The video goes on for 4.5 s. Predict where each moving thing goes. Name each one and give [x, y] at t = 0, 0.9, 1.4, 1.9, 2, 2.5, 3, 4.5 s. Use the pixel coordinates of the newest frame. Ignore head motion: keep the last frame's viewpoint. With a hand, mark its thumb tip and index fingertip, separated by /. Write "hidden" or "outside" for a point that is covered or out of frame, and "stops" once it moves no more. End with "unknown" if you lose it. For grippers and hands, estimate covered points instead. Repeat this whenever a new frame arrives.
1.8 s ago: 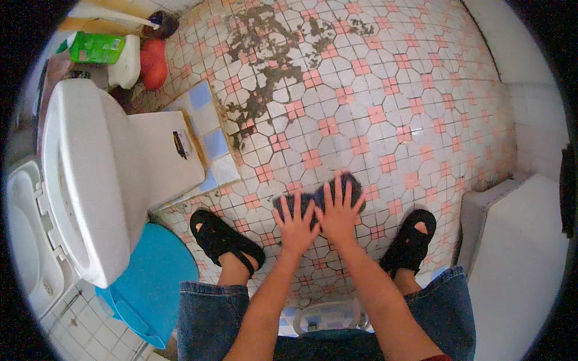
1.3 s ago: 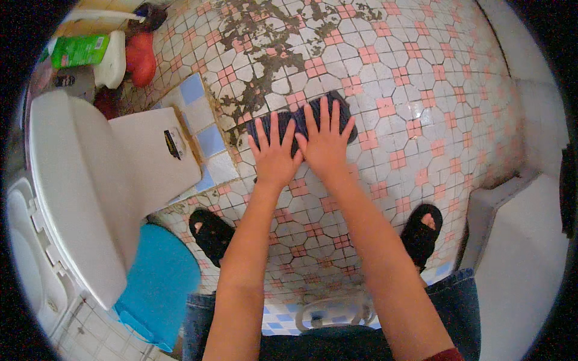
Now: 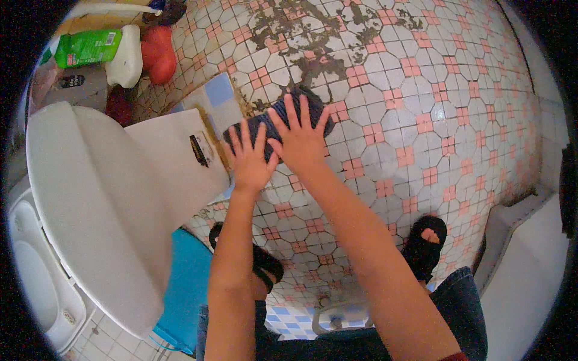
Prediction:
dark blue ribbed cleaning cloth: [277, 126] [318, 220] [284, 161] [314, 218] [318, 229] [277, 190] [289, 213] [289, 247]
left hand: [276, 152]/[261, 127] [321, 237]/[306, 219] [285, 183]/[269, 162] [315, 232]/[298, 216] [322, 242]/[305, 227] [283, 206]/[264, 187] [293, 228]/[275, 211] [295, 257]/[271, 252]
right hand: [272, 142]/[271, 112] [319, 234]/[312, 215] [283, 178]/[274, 153] [314, 229]/[307, 210] [320, 239]/[313, 220] [279, 201]/[269, 180] unknown

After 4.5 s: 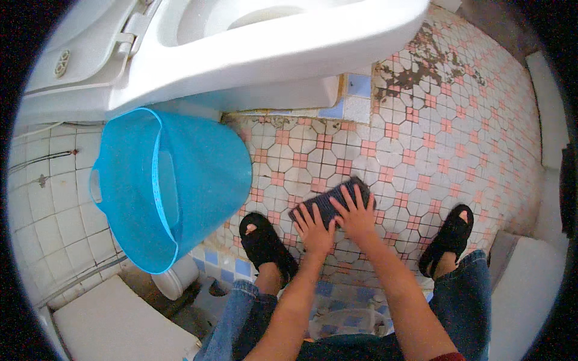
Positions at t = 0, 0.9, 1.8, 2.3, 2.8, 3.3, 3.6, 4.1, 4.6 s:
dark blue ribbed cleaning cloth: [331, 205] [299, 168] [368, 180] [383, 161] [385, 227] [412, 146] [411, 173] [397, 246] [440, 159]
left hand: [330, 220]/[309, 204] [298, 184]/[276, 171] [360, 194]/[352, 171] [377, 176]/[369, 150] [379, 240]/[378, 217] [402, 161]/[401, 136] [402, 187]/[404, 165] [391, 255]/[395, 235] [430, 170]/[434, 149]
right hand: [333, 219]/[328, 199] [299, 180]/[294, 160] [365, 192]/[372, 170] [382, 173]/[389, 152] [381, 238]/[395, 217] [407, 157]/[418, 137] [406, 184]/[419, 164] [392, 254]/[407, 238] [434, 166]/[446, 150]

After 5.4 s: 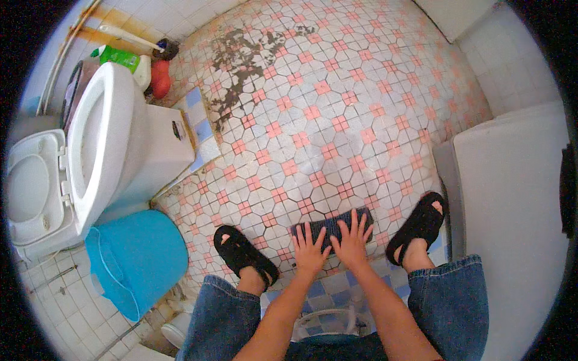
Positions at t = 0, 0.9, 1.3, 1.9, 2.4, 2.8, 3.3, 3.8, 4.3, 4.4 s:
dark blue ribbed cleaning cloth: [331, 232] [349, 177] [347, 233] [354, 153] [361, 189] [356, 226] [362, 180] [387, 167] [414, 199] [413, 200]
left hand: [331, 245]/[324, 225] [347, 196]/[341, 174] [342, 249]/[339, 228] [354, 175]/[343, 152] [359, 208]/[353, 185] [353, 242]/[349, 220] [363, 203]/[353, 179] [386, 187]/[382, 160] [406, 218]/[414, 194] [402, 217]/[411, 195]
right hand: [334, 235]/[341, 217] [347, 182]/[358, 161] [342, 238]/[356, 218] [350, 158]/[355, 137] [359, 195]/[369, 174] [353, 231]/[364, 209] [359, 186]/[364, 164] [387, 171]/[395, 149] [415, 200]/[432, 190] [413, 200]/[431, 193]

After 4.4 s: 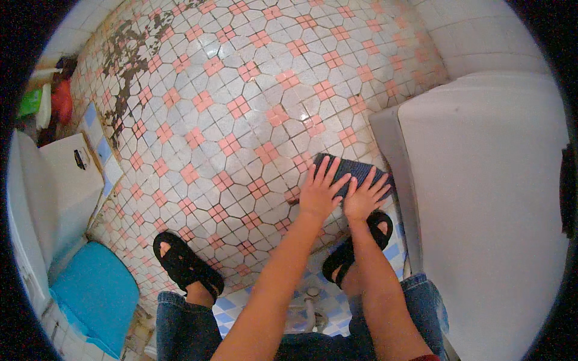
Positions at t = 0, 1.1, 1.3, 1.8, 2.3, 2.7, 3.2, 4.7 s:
dark blue ribbed cleaning cloth: [352, 179] [349, 170] [354, 163] [353, 192] [328, 214] [348, 187] [347, 195] [345, 180]
left hand: [341, 200]/[349, 174] [338, 191]/[349, 165] [350, 182]/[360, 156] [338, 211]/[350, 189] [312, 231]/[323, 209] [320, 198]/[333, 174] [287, 204]/[296, 184] [287, 206]/[296, 185]
right hand: [352, 178]/[374, 167] [348, 172]/[373, 160] [358, 166]/[380, 153] [351, 194]/[375, 186] [324, 211]/[350, 200] [348, 189]/[370, 175] [345, 195]/[369, 180] [346, 179]/[358, 156]

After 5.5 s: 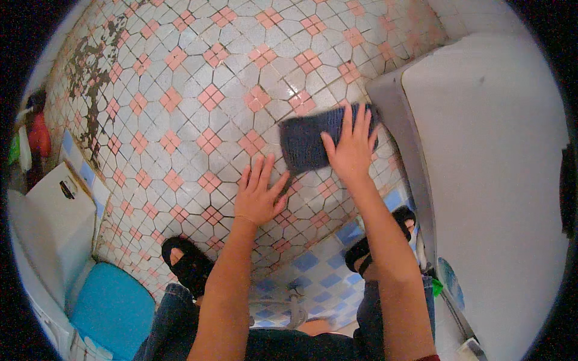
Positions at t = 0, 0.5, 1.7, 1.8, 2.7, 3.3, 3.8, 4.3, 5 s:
dark blue ribbed cleaning cloth: [329, 137] [368, 161] [361, 179] [358, 182] [364, 164] [320, 201] [309, 122] [288, 181] [303, 206]
left hand: [284, 195]/[288, 173] [284, 196]/[293, 171] [341, 209]/[356, 188] [337, 212]/[353, 192] [356, 185]/[366, 159] [310, 221]/[316, 199] [296, 145]/[304, 115] [288, 204]/[279, 179] [298, 223]/[295, 201]
right hand: [324, 133]/[349, 106] [368, 156]/[393, 138] [366, 178]/[389, 172] [362, 181]/[386, 175] [365, 164]/[388, 150] [317, 200]/[339, 185] [304, 125]/[333, 108] [285, 191]/[293, 162] [301, 202]/[320, 183]

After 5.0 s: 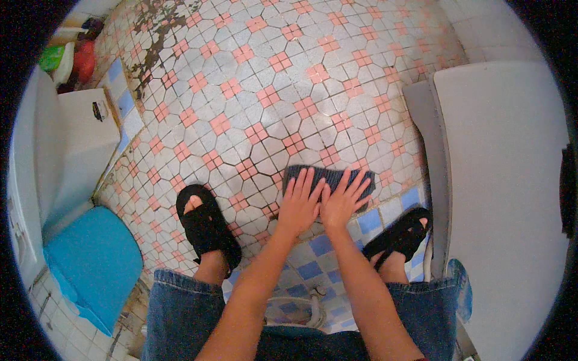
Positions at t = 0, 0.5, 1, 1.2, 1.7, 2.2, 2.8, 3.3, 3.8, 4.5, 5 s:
dark blue ribbed cleaning cloth: [329, 188] [301, 117] [296, 200] [300, 221] [327, 164] [342, 145] [318, 199] [349, 167] [330, 172] [320, 178] [374, 139]
left hand: [321, 204]/[323, 180] [294, 138]/[292, 108] [292, 219]/[288, 195] [295, 236]/[296, 215] [319, 184]/[324, 160] [334, 161]/[342, 135] [294, 174]/[306, 159] [307, 167]/[309, 161] [321, 182]/[338, 161] [316, 189]/[329, 167] [367, 146]/[382, 129]
right hand: [326, 185]/[349, 169] [297, 117]/[321, 95] [293, 204]/[304, 180] unknown

